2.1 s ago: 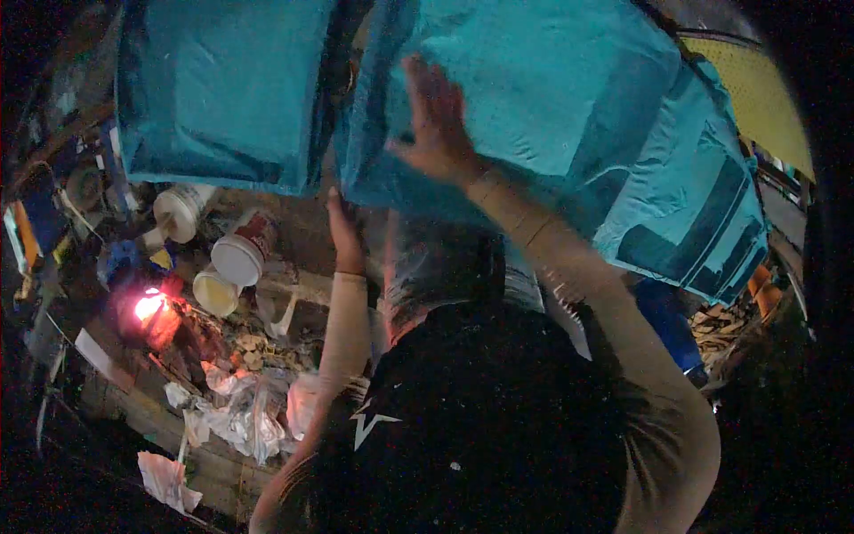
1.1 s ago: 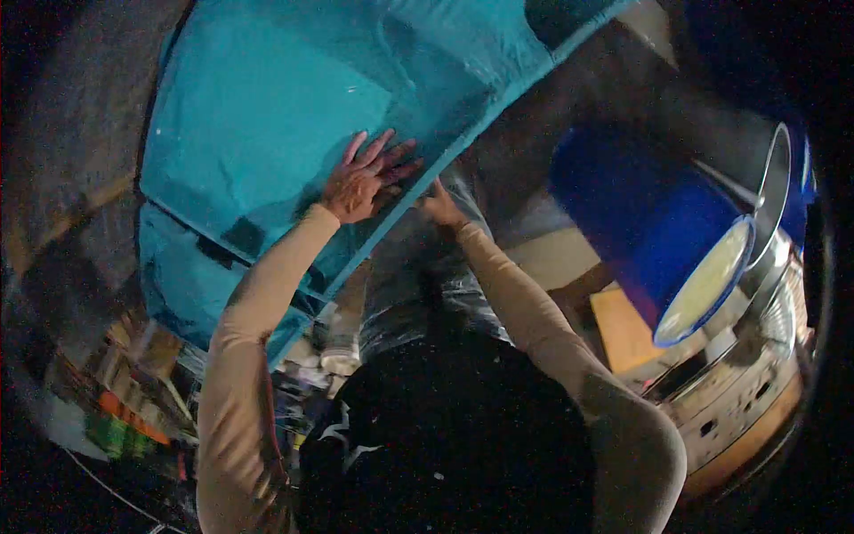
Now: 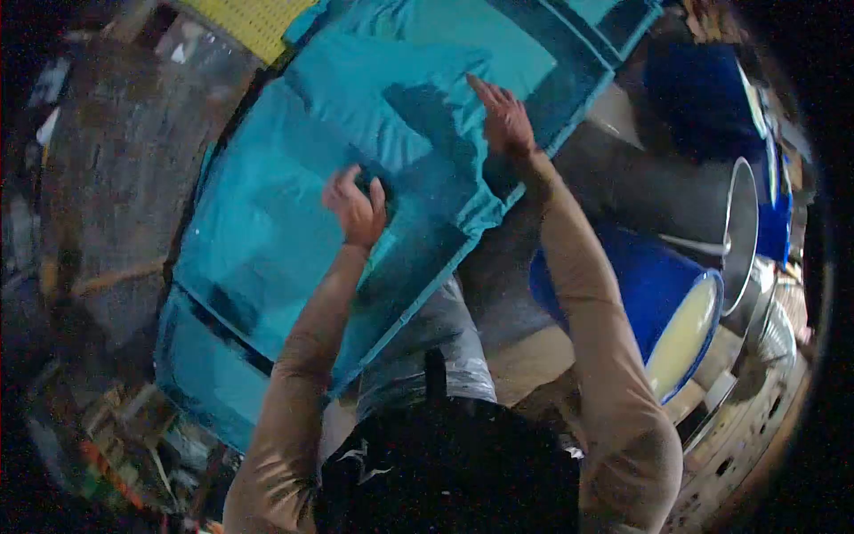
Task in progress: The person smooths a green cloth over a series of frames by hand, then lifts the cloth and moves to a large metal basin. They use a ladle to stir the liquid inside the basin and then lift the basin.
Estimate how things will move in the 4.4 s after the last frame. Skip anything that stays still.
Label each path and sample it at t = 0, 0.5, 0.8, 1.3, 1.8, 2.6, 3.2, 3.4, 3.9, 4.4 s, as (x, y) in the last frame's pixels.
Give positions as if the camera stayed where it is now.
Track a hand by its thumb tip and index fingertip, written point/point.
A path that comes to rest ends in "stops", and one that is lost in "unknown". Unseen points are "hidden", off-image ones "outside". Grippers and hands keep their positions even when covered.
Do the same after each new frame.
teal cloth: (340, 207) (342, 198) (333, 201) (332, 198) (339, 199) (308, 218) (309, 230) (304, 234) (301, 233) (495, 33)
left hand: (391, 188)/(376, 164) (358, 161)/(337, 143) (322, 131)/(301, 115) (312, 117)/(283, 99) (359, 149)/(333, 130) unknown
right hand: (495, 109)/(478, 83) (466, 88)/(456, 60) (465, 78)/(456, 55) (464, 80)/(443, 51) (456, 83)/(455, 72) (376, 144)/(364, 128) (352, 137)/(351, 112) (303, 120)/(304, 92) (267, 95)/(283, 72) (392, 199)/(393, 154)

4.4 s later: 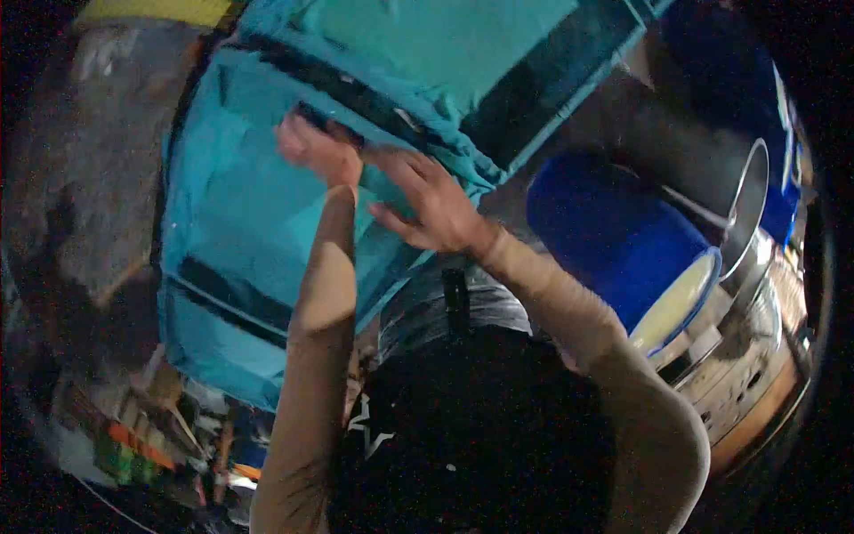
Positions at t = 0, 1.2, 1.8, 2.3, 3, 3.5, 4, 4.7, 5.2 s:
left hand: (345, 125)/(325, 107) (680, 192)/(688, 157) (720, 94)/(718, 77) unknown
right hand: (372, 202)/(368, 148) (652, 227)/(648, 215) (740, 218)/(737, 215) unknown

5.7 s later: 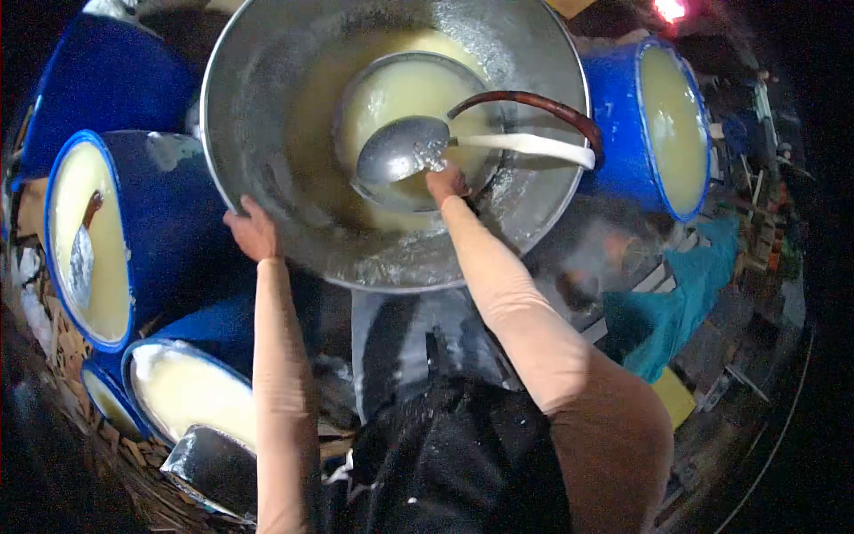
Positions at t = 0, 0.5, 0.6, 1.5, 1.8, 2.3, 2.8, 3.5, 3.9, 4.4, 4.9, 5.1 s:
metal ladle with black handle: (404, 151) (411, 140) (412, 140) (417, 136) stops
dark brown hose: (540, 103) (540, 103) (540, 103) (540, 103) (540, 103) (540, 103) (544, 105) (543, 72) (534, 52) stops
white hose: (534, 144) (534, 144) (534, 144) (534, 144) (534, 144) (534, 144) (534, 144) (534, 144) (534, 144) (534, 144) (534, 128) (532, 127)
right hand: (434, 169)/(441, 157) (431, 157)/(439, 146) (430, 155)/(438, 143) (443, 154)/(456, 137) (519, 169)/(517, 151) (600, 167)/(612, 142) (599, 157)/(608, 133) (598, 126)/(604, 95) (591, 100)/(592, 69) (591, 97)/(609, 75) (586, 148)/(603, 118) (580, 161)/(598, 134)

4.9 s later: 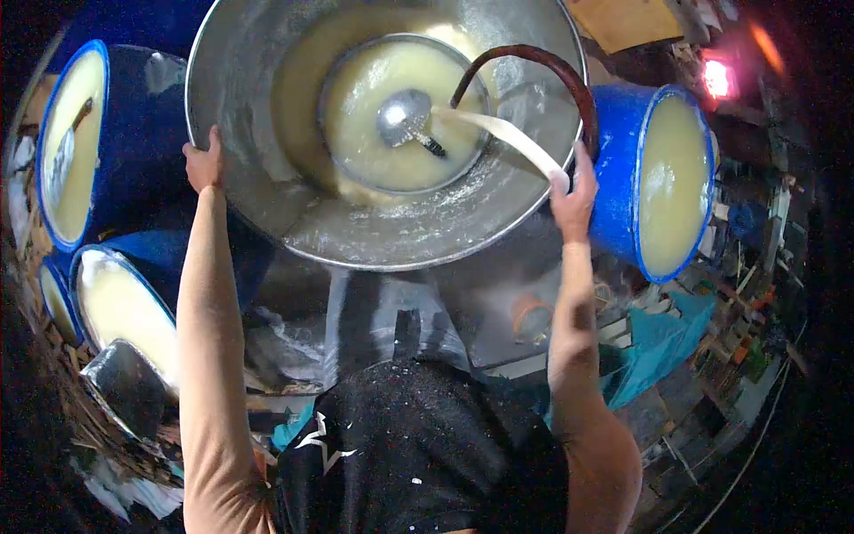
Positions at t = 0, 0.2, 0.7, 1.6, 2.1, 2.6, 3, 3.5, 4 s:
white hose: (514, 136) (513, 135) (518, 120) (528, 98) stops
right hand: (559, 168)/(587, 142) (549, 181)/(578, 158) (558, 170)/(580, 143) (571, 149)/(589, 115) stops

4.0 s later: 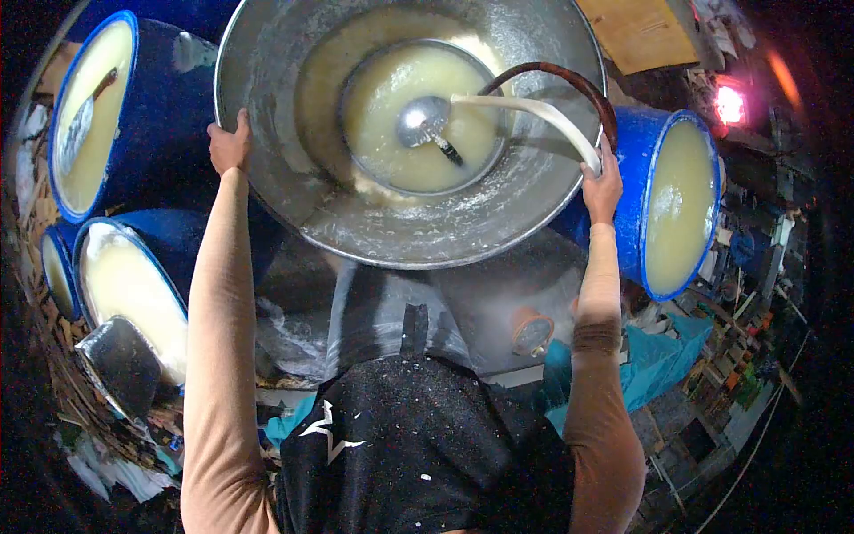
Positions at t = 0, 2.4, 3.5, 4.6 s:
left hand: (246, 107)/(222, 126) (216, 131)/(205, 137) (247, 108)/(225, 124) (248, 107)/(223, 124)
right hand: (587, 163)/(604, 133) (504, 159)/(523, 150) (552, 209)/(547, 220) (552, 209)/(546, 220)

